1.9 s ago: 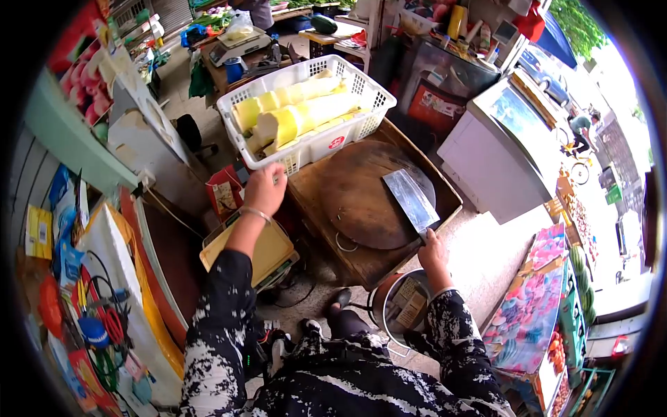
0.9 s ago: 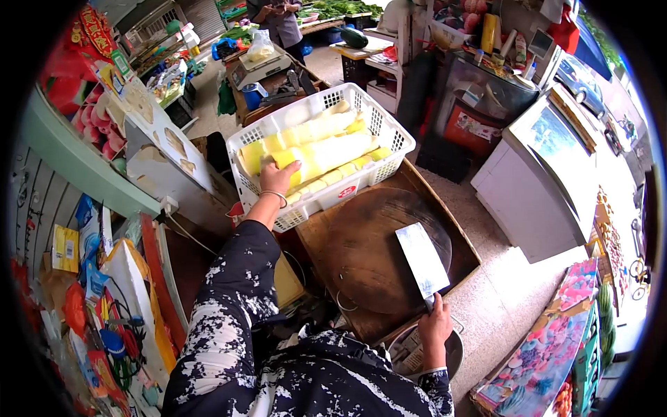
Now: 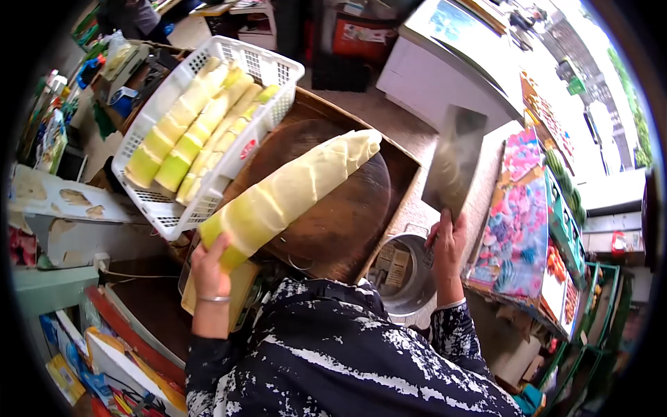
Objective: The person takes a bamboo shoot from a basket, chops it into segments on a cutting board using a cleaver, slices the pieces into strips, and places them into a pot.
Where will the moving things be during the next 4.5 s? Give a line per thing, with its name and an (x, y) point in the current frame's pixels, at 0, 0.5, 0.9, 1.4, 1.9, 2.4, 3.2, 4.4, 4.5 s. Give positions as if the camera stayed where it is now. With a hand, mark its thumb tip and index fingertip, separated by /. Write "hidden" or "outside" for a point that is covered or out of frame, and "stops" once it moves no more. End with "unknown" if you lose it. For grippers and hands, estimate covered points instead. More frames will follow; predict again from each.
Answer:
steel cleaver: (454, 162) (380, 169) (359, 166) (350, 157) (332, 185) (323, 174) (300, 191) (311, 187) (314, 187)
large peeled bamboo shoot: (287, 196) (314, 198) (304, 190) (282, 198) (270, 203) (250, 217) (236, 221) (252, 232) (254, 232)
left hand: (221, 232)/(220, 220) (257, 228)/(256, 220) (259, 229)/(258, 220) (255, 224)/(255, 217) (257, 225)/(258, 218) (254, 224)/(255, 218) (254, 221)/(254, 219) (245, 210)/(257, 208) (244, 208)/(256, 206)
right hand: (447, 209)/(439, 214) (403, 218)/(408, 206) (389, 207)/(395, 203) (370, 196)/(380, 194) (361, 223)/(370, 221) (346, 212)/(355, 211) (327, 229)/(336, 225) (334, 219)/(342, 212) (339, 218)/(346, 211)

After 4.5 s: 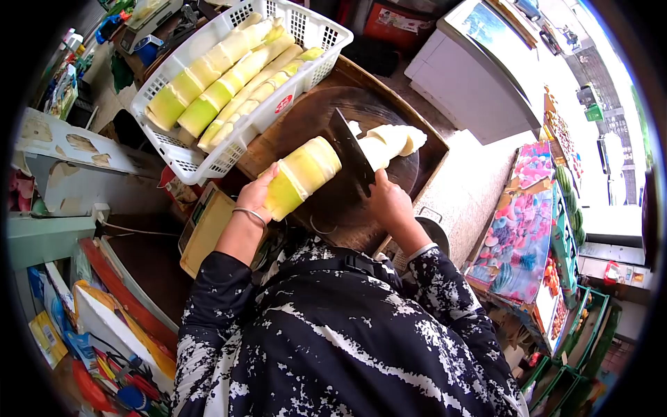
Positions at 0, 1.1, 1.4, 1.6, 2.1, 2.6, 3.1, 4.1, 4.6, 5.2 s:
steel cleaver: (351, 149) (348, 153) (328, 139) (322, 141) (337, 130) (348, 166) (343, 164) (327, 152) (321, 151) (313, 161)
large peeled bamboo shoot: (301, 175) (311, 169) (309, 167) (307, 170) (316, 166) (313, 162) (311, 160) (320, 174) (318, 171) (326, 180)
left hand: (274, 160)/(286, 161) (298, 148)/(305, 155) (300, 150)/(305, 153) (301, 152)/(305, 154) (305, 146)/(308, 150) (310, 162)/(283, 148) (312, 162)/(287, 145) (316, 168)/(293, 159) (320, 171)/(295, 155) (333, 205)/(303, 167)
right hand: (372, 184)/(380, 178) (375, 203)/(386, 199) (356, 183)/(363, 177) (347, 181)/(355, 176) (358, 167)/(366, 163) (376, 214)/(386, 210) (371, 215)/(382, 210) (360, 205)/(369, 197) (355, 210)/(357, 195) (349, 204)/(357, 199)

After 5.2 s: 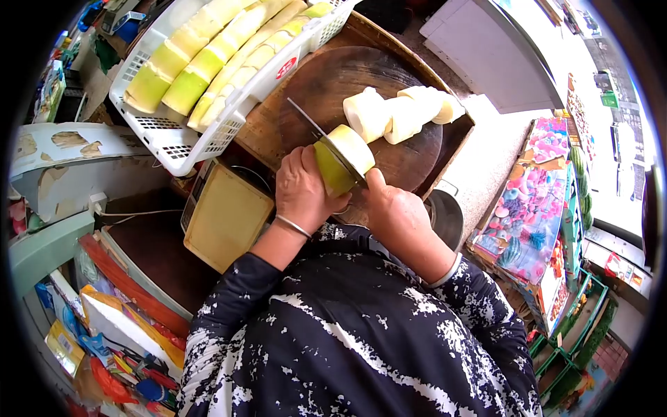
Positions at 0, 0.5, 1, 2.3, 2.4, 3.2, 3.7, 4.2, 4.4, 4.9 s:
steel cleaver: (324, 141) (346, 160) (329, 149) (350, 133) (355, 126) (340, 157) (312, 141) (311, 139) (300, 142) (324, 121)
large peeled bamboo shoot: (340, 161) (329, 152) (326, 151) (314, 154) (317, 156) (317, 154) (314, 152) (318, 157) (312, 158) (309, 165)
left hand: (348, 189)/(312, 146) (332, 173)/(293, 142) (328, 175)/(287, 137) (324, 181)/(286, 131) (326, 181)/(284, 133) (321, 178)/(288, 138) (321, 178)/(285, 143) (326, 178)/(294, 144) (326, 180)/(288, 150) (324, 186)/(284, 143)
right hand: (367, 192)/(377, 187) (390, 216)/(400, 212) (375, 197)/(377, 188) (378, 176)/(390, 173) (386, 183)/(400, 180) (381, 212)/(395, 209) (368, 193)/(378, 186) (364, 194)/(365, 162) (353, 182)/(350, 139) (359, 170)/(364, 145)

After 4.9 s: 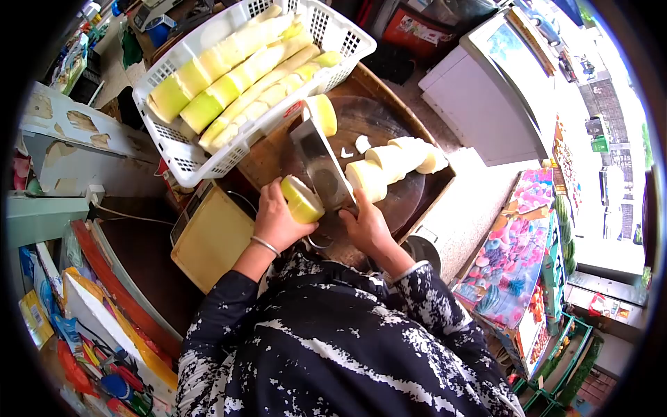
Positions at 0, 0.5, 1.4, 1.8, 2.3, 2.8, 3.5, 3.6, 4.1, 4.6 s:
steel cleaver: (320, 162) (414, 92) (463, 193) (457, 196) (451, 209) (407, 225) (409, 228) (423, 227) (423, 200) (391, 182)
white plastic basket of bamboo shoots: (250, 85) (250, 85) (250, 85) (250, 85) (246, 72) (247, 82) stops
round bamboo shoot slice: hidden (388, 101) (369, 79) stops
pale thick bamboo shoot segment: (366, 180) (366, 180) (366, 180) (366, 180) (366, 180) (366, 180) (366, 180) (366, 180) (389, 151) (369, 122)
left hand: (313, 219)/(283, 176) (318, 211)/(285, 168) (303, 194)/(266, 161) (225, 126)/(252, 137) (231, 122)/(237, 120) (226, 127)/(240, 126) (363, 217)/(361, 163) (375, 213)/(366, 156) (373, 143)/(368, 120) (362, 106)/(361, 97)
right hand: (345, 208)/(352, 187) (411, 107)/(414, 112) (453, 228)/(450, 230) (440, 229)/(437, 232) (434, 243)/(432, 246) (423, 265)/(424, 253) (422, 269)/(422, 261) (420, 267)/(418, 262) (420, 240)/(418, 233) (414, 223)/(414, 212)

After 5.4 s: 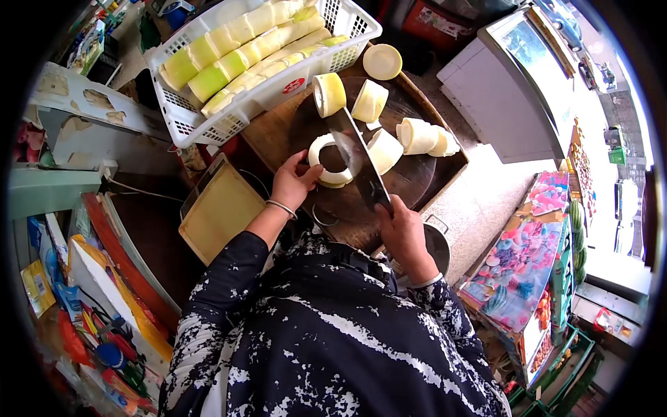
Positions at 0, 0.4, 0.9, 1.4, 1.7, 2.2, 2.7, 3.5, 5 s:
steel cleaver: (356, 156) (341, 152) (340, 158) (373, 166) (373, 163) (374, 162) (365, 163) (349, 165) (327, 143)
large peeled bamboo shoot: (331, 162) (333, 162) (335, 157) (329, 165) (336, 165) (346, 162) (338, 154) (330, 166) (325, 162)
left hand: (321, 164)/(309, 152) (323, 165)/(307, 159) (319, 162)/(310, 158) (330, 173)/(328, 154) (339, 182)/(338, 156) (340, 175)/(340, 149) (345, 154)/(337, 144) (333, 167)/(313, 155) (333, 167)/(317, 165)
right hand: (375, 204)/(381, 201) (367, 199)/(376, 196) (362, 200)/(371, 198) (385, 202)/(393, 202) stops

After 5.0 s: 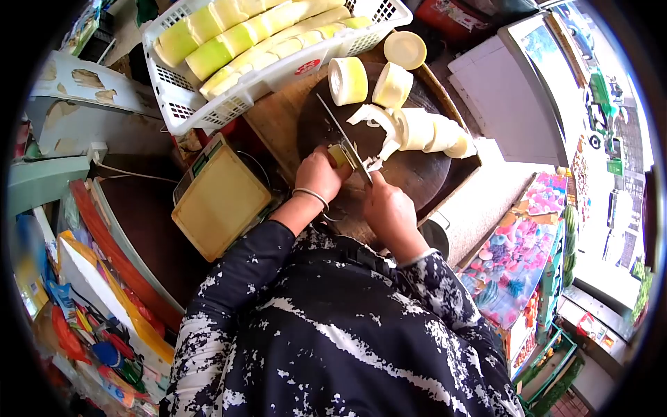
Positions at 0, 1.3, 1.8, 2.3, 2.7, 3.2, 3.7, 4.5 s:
steel cleaver: (343, 137) (335, 142) (330, 141) (329, 141) (335, 149) stops
left hand: (347, 162)/(328, 157) (343, 164)/(328, 165) (345, 163)/(331, 162) (342, 164)/(330, 164) (339, 164)/(330, 168) (340, 167)/(331, 171) (341, 164)/(332, 170) (335, 167)/(326, 169)
right hand: (370, 187)/(373, 179) (361, 191)/(365, 187) (358, 189)/(363, 185) (354, 186)/(361, 179) (363, 201)/(368, 192) (360, 200)/(366, 193) (361, 200)/(367, 192) (360, 204)/(367, 198)

